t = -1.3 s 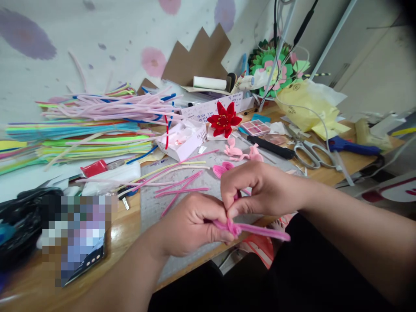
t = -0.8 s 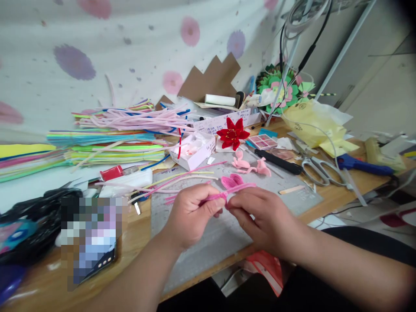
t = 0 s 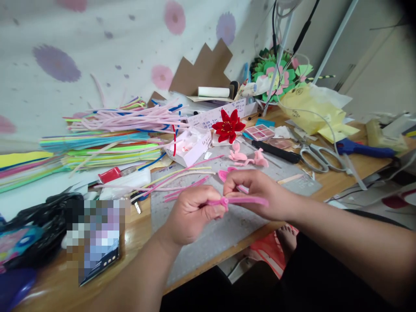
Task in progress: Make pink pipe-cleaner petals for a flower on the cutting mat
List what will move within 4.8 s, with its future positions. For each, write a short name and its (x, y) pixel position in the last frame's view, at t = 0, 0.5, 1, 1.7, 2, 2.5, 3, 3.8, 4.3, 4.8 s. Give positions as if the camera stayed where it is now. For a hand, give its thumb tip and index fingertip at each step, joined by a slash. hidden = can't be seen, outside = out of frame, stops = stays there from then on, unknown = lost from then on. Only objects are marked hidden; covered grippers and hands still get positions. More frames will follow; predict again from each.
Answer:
pink pipe-cleaner petal with stem: (226, 202) (218, 196) (230, 210) (212, 191) (218, 203) (234, 220) (225, 205) (221, 189) (210, 186) (216, 189)
left hand: (226, 206)/(225, 216) (226, 197)/(222, 207) (232, 214)/(228, 227) (223, 193)/(220, 202) (224, 210)/(223, 217) (237, 226)/(234, 233) (228, 214)/(224, 223) (220, 187)/(224, 191) (207, 178)/(208, 179) (216, 186)/(209, 184)
right hand: (223, 199)/(229, 203) (228, 197)/(230, 203) (227, 203)/(234, 206) (226, 196)/(224, 197) (229, 202)/(230, 208) (241, 209)/(235, 208) (230, 211)/(225, 212) (222, 186)/(223, 186) (228, 189)/(222, 185) (216, 186)/(225, 191)

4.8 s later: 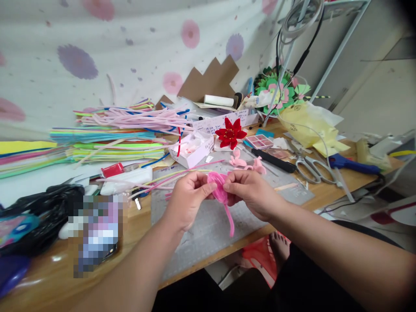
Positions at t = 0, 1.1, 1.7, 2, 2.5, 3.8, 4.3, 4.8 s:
pink pipe-cleaner petal with stem: (218, 188) (219, 186) (218, 188) (219, 189) (221, 188) (219, 199) (219, 200) (221, 192)
left hand: (219, 185)/(212, 183) (224, 189)/(221, 189) (226, 195)/(222, 200) (224, 197)/(221, 202) (223, 192)/(221, 202) (217, 190)/(213, 204) (218, 190)/(218, 196) (223, 191)/(221, 198)
right hand: (219, 185)/(227, 191) (221, 187)/(223, 193) (224, 183)/(220, 184) (226, 181)/(220, 187) (228, 178)/(230, 189) (226, 187)/(231, 194) (223, 187)/(228, 194) (228, 180)/(229, 185)

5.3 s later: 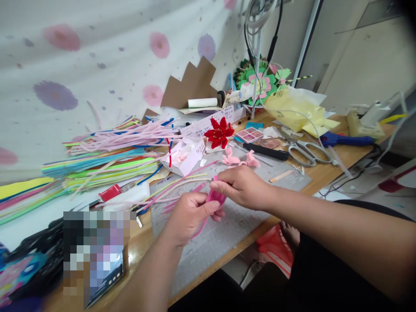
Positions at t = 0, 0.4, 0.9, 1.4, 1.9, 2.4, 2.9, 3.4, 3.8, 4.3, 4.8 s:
pink pipe-cleaner petal with stem: (216, 198) (219, 198) (216, 208) (217, 211) (220, 207) (220, 199) (221, 204) (225, 214) (225, 211) (224, 200) (222, 196)
left hand: (223, 205)/(223, 211) (223, 210)/(229, 216) (214, 225)/(229, 229) (220, 222)/(232, 224) (225, 222)/(236, 223) (224, 212)/(233, 215) (228, 212)/(231, 223) (234, 221)/(232, 234) (235, 220)/(234, 234) (228, 211)/(233, 220) (225, 207)/(234, 212)
right hand: (211, 186)/(228, 194) (213, 181)/(230, 194) (214, 182)/(228, 204) (206, 200)/(223, 224) (209, 184)/(225, 206) (214, 180)/(226, 192) (219, 194)/(216, 200) (223, 210)/(229, 209) (221, 205)/(224, 204) (224, 188)/(228, 193) (218, 185)/(226, 191)

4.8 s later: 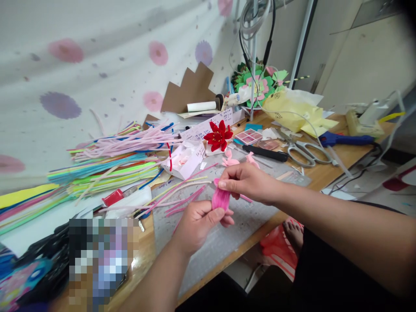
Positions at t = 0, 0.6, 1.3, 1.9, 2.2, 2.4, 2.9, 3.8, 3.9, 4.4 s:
pink pipe-cleaner petal with stem: (221, 199) (219, 201) (214, 197) (222, 207) (219, 209) (220, 208) (208, 198) (201, 202) (201, 205) (234, 172)
left hand: (224, 210)/(233, 214) (224, 212)/(234, 218) (209, 192)/(209, 210) (215, 203)/(212, 203) (213, 206)/(216, 199) (214, 203)/(216, 202) (203, 193)/(206, 192) (209, 194)/(209, 211) (211, 196)/(208, 211) (195, 186)/(196, 196)
right hand: (217, 189)/(225, 194) (213, 185)/(223, 199) (214, 192)/(223, 199) (223, 205)/(236, 211) (221, 206)/(233, 213) (222, 206)/(232, 213) (216, 210)/(222, 212) (208, 214)/(216, 226) (207, 216)/(216, 229) (242, 183)/(248, 184)

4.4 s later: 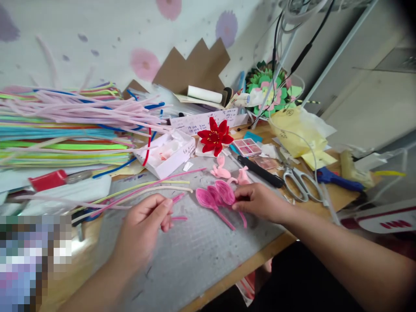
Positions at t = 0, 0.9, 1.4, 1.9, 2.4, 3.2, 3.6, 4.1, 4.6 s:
pink pipe-cleaner petal with stem: (226, 193) (228, 196) (220, 200) stops
short pink pipe cleaner: (133, 228) (133, 228) (133, 228) (147, 236) (129, 195) (123, 188) (123, 186) (125, 205) (137, 214)
left hand: (170, 200)/(168, 215) (156, 192)/(156, 198) (140, 207)/(148, 207) (152, 227)/(153, 230) (148, 212)/(146, 219) (152, 207)/(152, 212) (151, 208)/(149, 212) (151, 223)/(148, 234) (150, 236)/(149, 245)
right hand: (231, 207)/(237, 210) (247, 206)/(254, 212) (172, 228)/(166, 215) (176, 214)/(180, 217) (163, 175)/(165, 179) (140, 189)/(150, 193) (138, 187)/(147, 192) (135, 196)/(136, 193) (147, 196)/(129, 198)

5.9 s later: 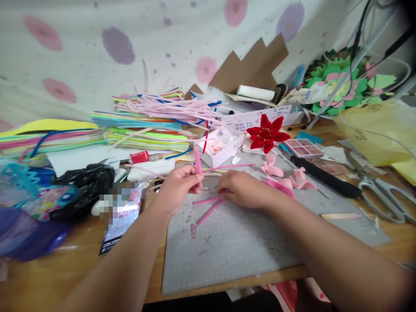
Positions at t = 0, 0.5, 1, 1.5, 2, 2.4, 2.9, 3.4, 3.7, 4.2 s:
short pink pipe cleaner: (198, 165) (206, 197) (206, 197) (206, 197) (206, 197) (206, 197) (206, 197) (206, 197) (206, 197) hidden
short pink pipe cleaner: (209, 201) (222, 160) (224, 163) (217, 186) (222, 171) (226, 179) (230, 185) (213, 201) stops
longer pink pipe cleaner: (211, 210) (211, 210) (211, 210) (211, 210) (211, 210) (211, 210) (214, 209) (217, 209) (218, 185) (219, 171)
left hand: (204, 178)/(200, 182) (201, 193)/(195, 200) (222, 190)/(219, 198) (218, 182)/(217, 197) (223, 188)/(216, 199) (227, 195)/(218, 205) (233, 201)/(223, 209) (200, 199)/(193, 206) (207, 192)/(205, 199) (216, 195)/(212, 201)
right hand: (224, 194)/(221, 198) (225, 172)/(226, 171) (223, 166)/(219, 158) (230, 168)/(214, 171) (230, 163)/(220, 154) (231, 165)/(220, 170) (229, 165)/(230, 174) (232, 199)/(230, 203) (227, 183)/(223, 185) (224, 169)/(225, 173)

